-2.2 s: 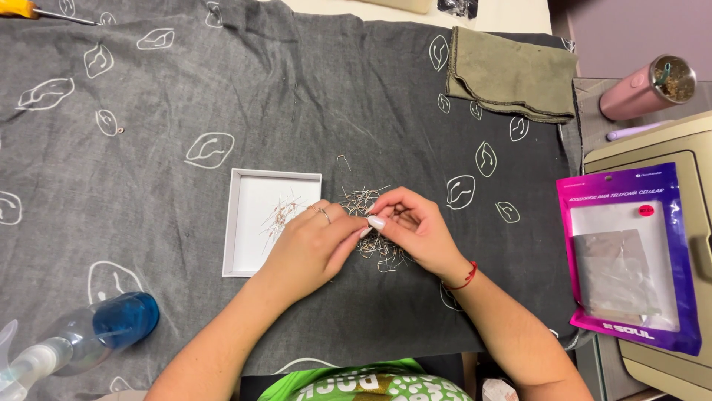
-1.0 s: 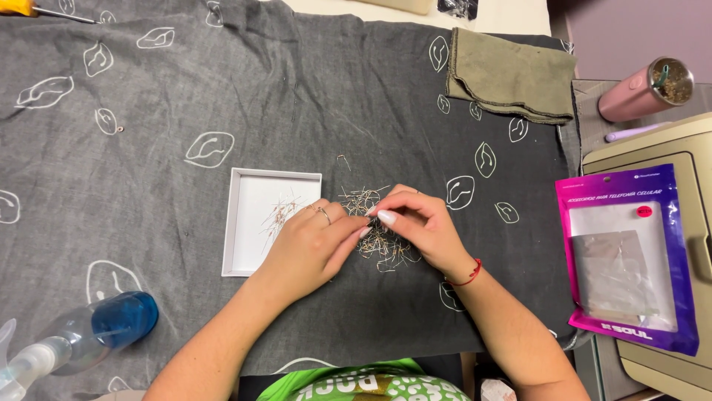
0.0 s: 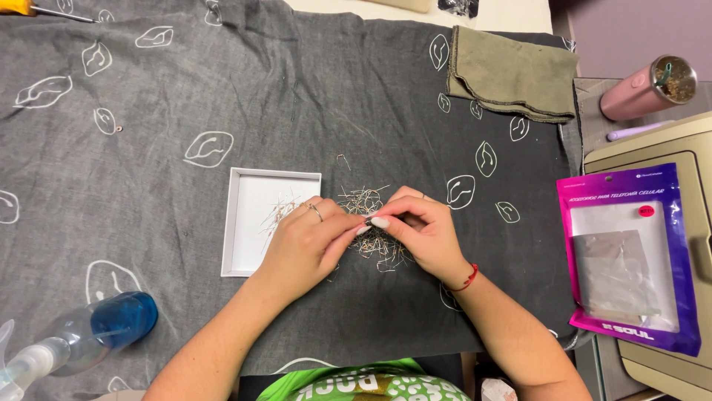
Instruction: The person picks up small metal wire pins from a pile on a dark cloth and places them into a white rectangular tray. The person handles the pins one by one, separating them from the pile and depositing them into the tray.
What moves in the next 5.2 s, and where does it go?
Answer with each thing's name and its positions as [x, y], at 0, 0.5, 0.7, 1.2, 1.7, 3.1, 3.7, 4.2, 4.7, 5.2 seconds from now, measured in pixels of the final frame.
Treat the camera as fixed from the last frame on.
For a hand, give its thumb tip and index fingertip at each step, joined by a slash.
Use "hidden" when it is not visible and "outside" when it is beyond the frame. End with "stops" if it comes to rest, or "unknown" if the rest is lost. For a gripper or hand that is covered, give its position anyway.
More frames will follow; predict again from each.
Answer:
small metal wire pin: [368, 221] [370, 222] [371, 221] [371, 215] [366, 217] [367, 224] [369, 216] [358, 211] [286, 208] hidden
left hand: [358, 226]/[363, 222] [360, 228]/[365, 226] [360, 229]/[366, 227] [358, 225]/[362, 219] [356, 223]/[360, 217] [361, 225]/[356, 228] [360, 223]/[356, 222] [345, 214]/[349, 214] [269, 215]/[268, 218] [266, 213]/[252, 217]
right hand: [376, 221]/[374, 216] [378, 222]/[376, 220] [381, 216]/[380, 219] [379, 213]/[377, 209] [373, 220]/[372, 214] [376, 223]/[376, 223] [385, 207]/[380, 212] [391, 197]/[388, 206] [392, 189]/[389, 203] [397, 181]/[395, 194]

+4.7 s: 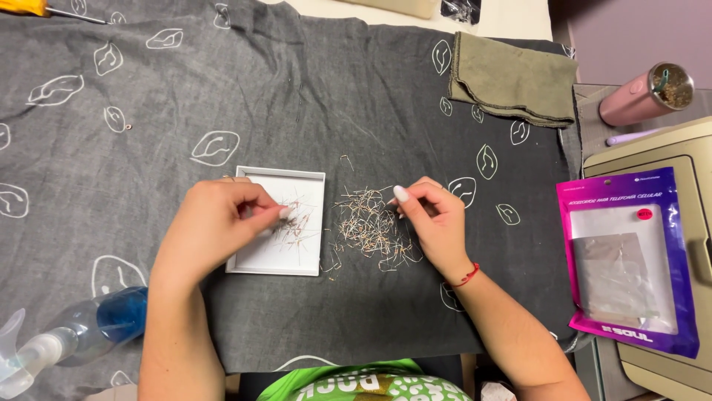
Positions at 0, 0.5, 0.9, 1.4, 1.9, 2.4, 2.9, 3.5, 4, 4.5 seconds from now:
left hand: [275, 213]/[274, 217] [271, 212]/[258, 216] [280, 197]/[276, 200] [338, 211]/[335, 210] [353, 222]/[348, 223] [354, 220]/[356, 208] [356, 224]/[362, 218] [353, 221]/[361, 219] stops
right hand: [396, 191]/[394, 204] [402, 183]/[399, 196] [388, 195]/[388, 196] [372, 219]/[375, 209] [378, 217]/[379, 213] [377, 219]/[379, 213] [374, 228]/[376, 224] [376, 222]/[369, 220] [377, 226]/[373, 209] [374, 229]/[384, 216]

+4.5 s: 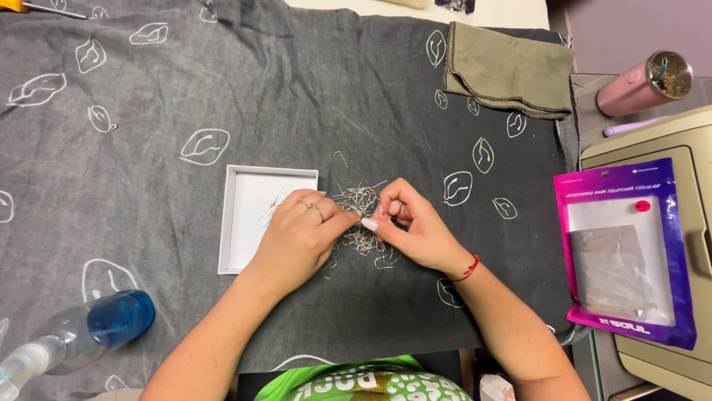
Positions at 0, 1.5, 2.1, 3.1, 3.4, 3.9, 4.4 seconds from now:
right hand: [368, 224]/[378, 211] [370, 217]/[366, 213] [372, 214]/[365, 216] [368, 218]/[366, 215] [372, 217]/[368, 217] [363, 221]/[358, 218] [363, 226]/[359, 221]

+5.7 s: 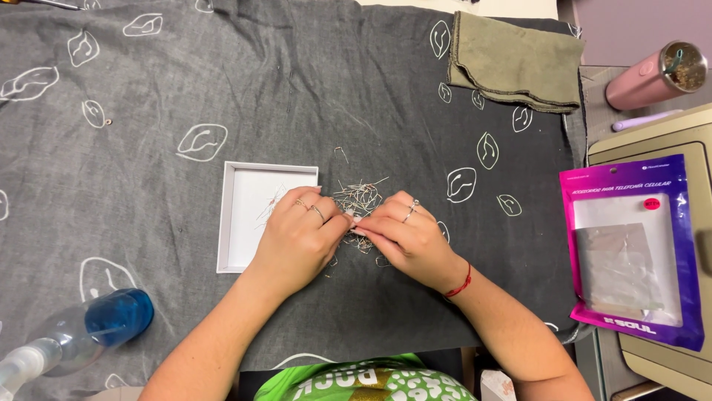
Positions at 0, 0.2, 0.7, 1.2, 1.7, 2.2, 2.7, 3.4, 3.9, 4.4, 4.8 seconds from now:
small metal wire pin: [353, 224] [351, 225] [353, 225] [353, 224] [350, 224] [349, 222] [291, 190] hidden hidden hidden hidden
left hand: [350, 215]/[340, 223] [351, 216]/[339, 226] [351, 216]/[340, 227] [350, 217]/[339, 222] [341, 217]/[333, 217] [338, 217]/[334, 218] [281, 192]/[284, 189] [253, 200]/[258, 184] [304, 189]/[304, 183] [318, 194]/[317, 193] [326, 197]/[325, 195]
right hand: [362, 227]/[358, 225] [361, 228]/[356, 226] [360, 229]/[359, 226] [362, 227]/[360, 222] [363, 224]/[360, 220] [364, 223]/[362, 220] [375, 200]/[375, 197] [384, 190]/[384, 184] [385, 203]/[388, 197] [382, 208]/[386, 199] [388, 201]/[391, 191]

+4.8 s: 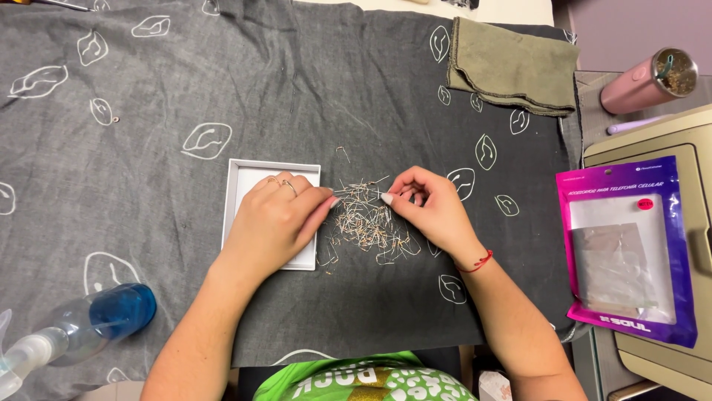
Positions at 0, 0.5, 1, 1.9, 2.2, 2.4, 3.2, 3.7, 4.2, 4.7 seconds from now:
small metal wire pin: [379, 195] [365, 212] [366, 216] [368, 215] [368, 217] [367, 222] [362, 211] [367, 220] stops
left hand: [327, 198]/[326, 197] [359, 220]/[364, 206] [358, 222]/[368, 199] [356, 219]/[366, 207] [355, 219]/[362, 207] [355, 221]/[360, 212] [350, 217]/[327, 221] [359, 227]/[362, 218] stops
right hand: [388, 204]/[391, 194] [370, 218]/[370, 209] [371, 224]/[372, 210] [378, 216]/[373, 229] [379, 219]/[379, 234] [374, 226]/[378, 240] [379, 209]/[378, 241] [372, 217]/[374, 228] [372, 215]/[371, 222] [369, 220]/[373, 217]

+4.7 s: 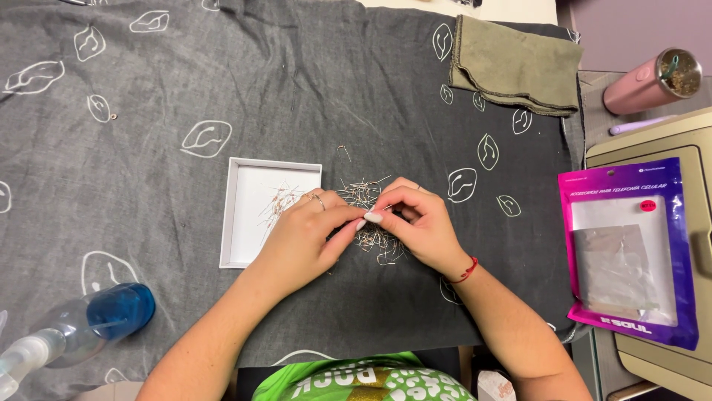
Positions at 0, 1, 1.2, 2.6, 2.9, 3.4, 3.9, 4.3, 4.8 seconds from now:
right hand: [370, 216]/[374, 214] [370, 217]/[374, 218] [369, 217]/[374, 217] [379, 208]/[379, 209] [381, 208]/[382, 211] [381, 203]/[383, 211] [379, 206]/[379, 209] [379, 209]/[377, 213] [401, 188]/[397, 197]

